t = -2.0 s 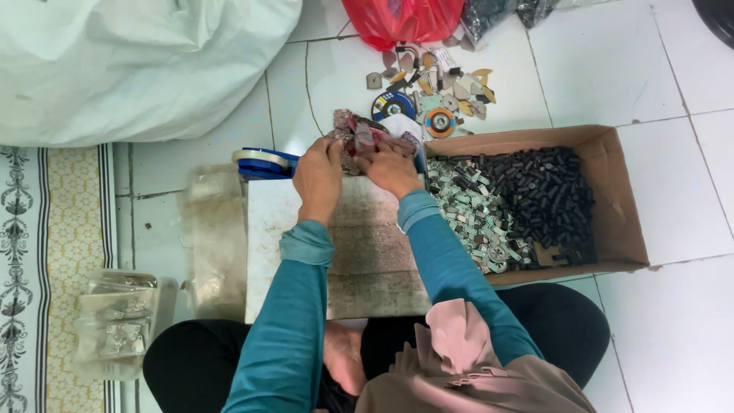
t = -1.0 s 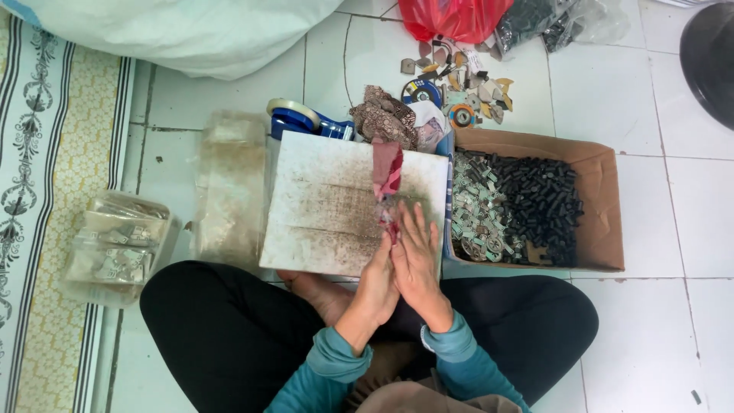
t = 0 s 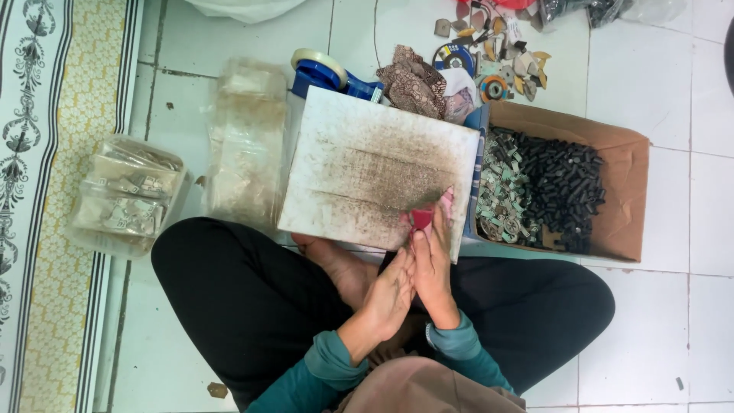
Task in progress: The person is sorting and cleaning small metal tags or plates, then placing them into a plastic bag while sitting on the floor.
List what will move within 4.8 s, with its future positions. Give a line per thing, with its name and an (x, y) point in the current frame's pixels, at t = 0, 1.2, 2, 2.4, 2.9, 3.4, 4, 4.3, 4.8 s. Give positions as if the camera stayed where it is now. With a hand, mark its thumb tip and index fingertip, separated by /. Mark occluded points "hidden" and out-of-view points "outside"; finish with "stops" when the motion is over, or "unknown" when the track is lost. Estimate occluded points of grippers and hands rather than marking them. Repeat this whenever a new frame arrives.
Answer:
pink and red cloth rag: (428, 215) (386, 240) (400, 235) (412, 249) (417, 242) (422, 236) (416, 233) stops
left hand: (400, 249)/(417, 237) (355, 205)/(380, 194) (390, 242)/(410, 236) (425, 264)/(414, 226) (418, 240)/(416, 199) (457, 304)/(444, 245) (460, 290)/(444, 235) (431, 239)/(411, 194) (424, 235)/(397, 196)
right hand: (415, 234)/(421, 205) (403, 248)/(414, 228) (406, 229)/(404, 191) (441, 231)/(424, 190) (418, 249)/(385, 237) (451, 223)/(427, 195) (439, 213)/(416, 194) (428, 218)/(412, 196) (427, 228)/(419, 201)

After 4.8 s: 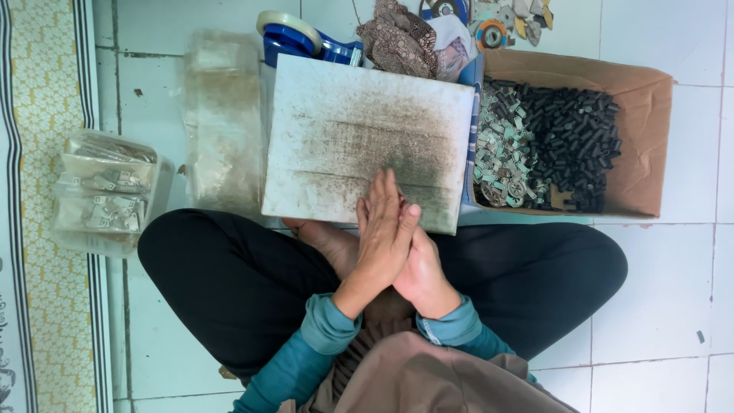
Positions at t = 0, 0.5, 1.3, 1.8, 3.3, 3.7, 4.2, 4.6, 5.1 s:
pink and red cloth rag: (413, 207) (413, 206) (394, 255) (387, 273) (372, 210) (406, 216) (419, 224) (376, 235) (412, 201)
left hand: (420, 211)/(390, 170) (452, 264)/(430, 217) (417, 275)/(412, 272) (411, 311)/(407, 305) (359, 204)/(382, 182) (409, 230)/(415, 194) (423, 248)/(431, 204) (355, 184)/(376, 159) (395, 220)/(398, 173)
right hand: (425, 202)/(416, 173) (441, 182)/(418, 160) (407, 226)/(377, 214) (388, 262)/(391, 281) (371, 237)/(373, 186) (423, 203)/(412, 162) (412, 236)/(403, 212) (378, 240)/(372, 231) (377, 247)/(374, 213)

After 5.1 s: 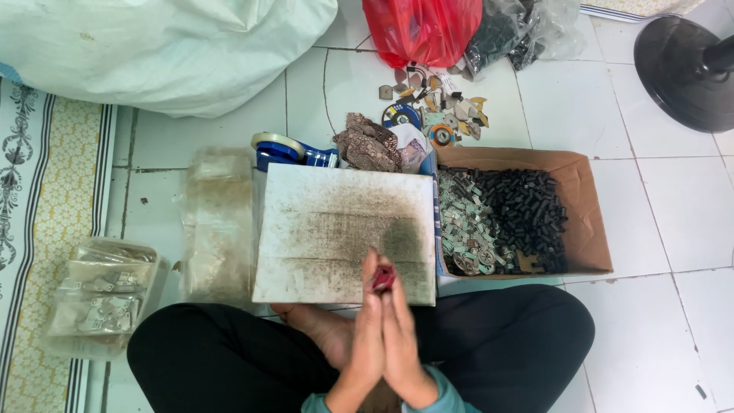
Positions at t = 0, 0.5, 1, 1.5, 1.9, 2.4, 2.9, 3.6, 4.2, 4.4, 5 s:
pink and red cloth rag: (383, 279) (385, 278) (343, 300) (392, 286) (382, 235) (381, 153) stops
left hand: (369, 296)/(368, 256) (380, 290)/(374, 254) (327, 274)/(326, 246) (387, 295)/(383, 269) (375, 244)/(379, 229) (376, 182)/(378, 158) (440, 210)/(448, 198) (436, 218)/(429, 198) (433, 218)/(420, 194) (434, 218)/(420, 194) (437, 207)/(425, 192)
right hand: (357, 322)/(352, 293) (394, 289)/(374, 259) (362, 339)/(344, 325) (395, 284)/(394, 271) (399, 227)/(395, 220) (439, 170)/(440, 154) (477, 201)/(478, 190) (438, 219)/(436, 204) (441, 215)/(433, 207) (438, 218)/(430, 209) (440, 219)/(439, 216)

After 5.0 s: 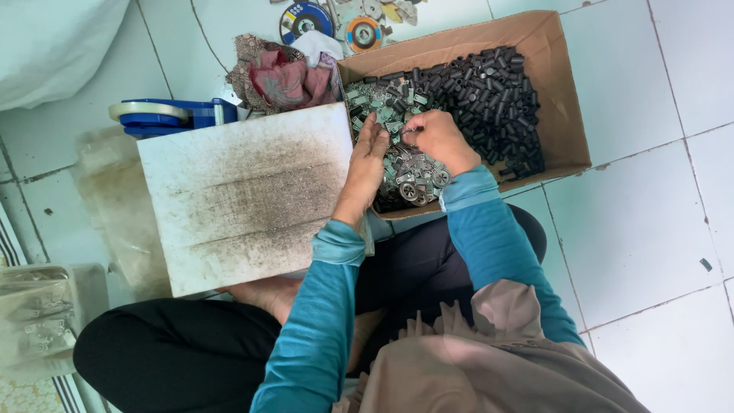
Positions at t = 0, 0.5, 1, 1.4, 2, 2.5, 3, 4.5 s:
bunch of small metal tags: hidden (397, 141) (398, 139) (393, 145) (385, 150) (385, 149) (384, 147) (242, 216)
left hand: (384, 131)/(372, 112) (372, 125)/(394, 116) (372, 127)/(395, 117) (370, 128)/(392, 117) (361, 127)/(386, 116) (361, 128)/(385, 117) (357, 128)/(383, 118) (351, 145)/(361, 119)
right hand: (406, 136)/(406, 130) (404, 140)/(398, 140) (416, 134)/(400, 128) (405, 128)/(405, 122) (400, 138)/(396, 127) (421, 127)/(415, 123) (392, 135)/(389, 133) (399, 133)/(391, 117)

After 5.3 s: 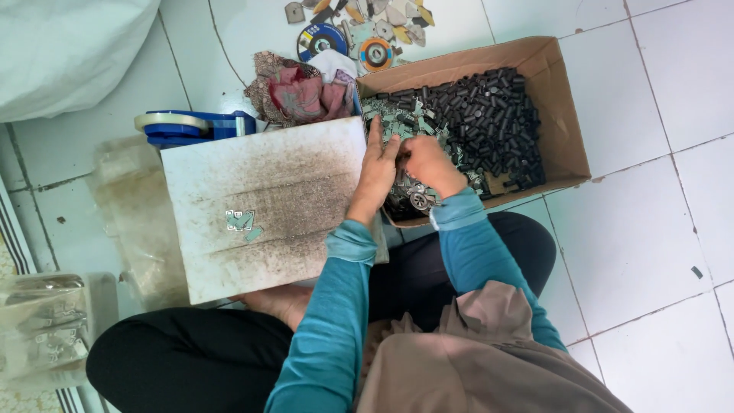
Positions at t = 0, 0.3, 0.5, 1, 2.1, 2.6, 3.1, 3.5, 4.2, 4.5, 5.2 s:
bunch of small metal tags: hidden hidden (404, 162) (398, 159) (398, 157) (361, 167) hidden hidden (289, 206) stops
left hand: (396, 134)/(375, 115) (389, 128)/(395, 122) (392, 128)/(410, 132) (392, 133)/(410, 133) (389, 136)/(402, 133) (350, 167)/(357, 150) (261, 207)/(259, 182) (284, 193)/(284, 165) (407, 175)/(393, 147) (406, 171)/(393, 146) (405, 146)/(423, 146)
right hand: (401, 158)/(400, 158) (430, 155)/(420, 148) (422, 157)/(410, 150) (425, 150)/(417, 138) (426, 144)/(422, 137) (363, 169)/(354, 159) (290, 218)/(270, 202) (339, 195)/(323, 182) (408, 174)/(407, 156) (422, 168)/(414, 160) (427, 156)/(411, 139)

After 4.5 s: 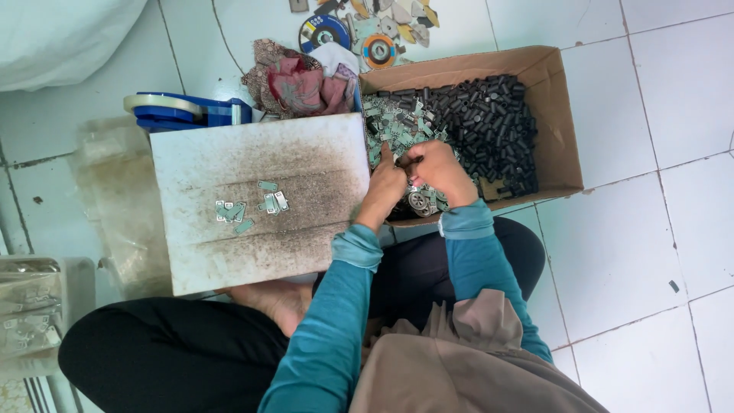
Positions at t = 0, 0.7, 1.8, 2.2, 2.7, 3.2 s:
bunch of small metal tags: hidden (403, 173) hidden hidden hidden (253, 244)
left hand: (396, 172)/(384, 145) (395, 147)/(414, 147) (291, 210)/(298, 190) (243, 245)/(244, 219) (226, 239)/(227, 212) (306, 343)/(304, 314)
right hand: (412, 170)/(404, 161) (417, 158)/(402, 140) (314, 220)/(294, 210) (280, 247)/(249, 239) (256, 259)/(237, 258) (301, 265)/(282, 266)

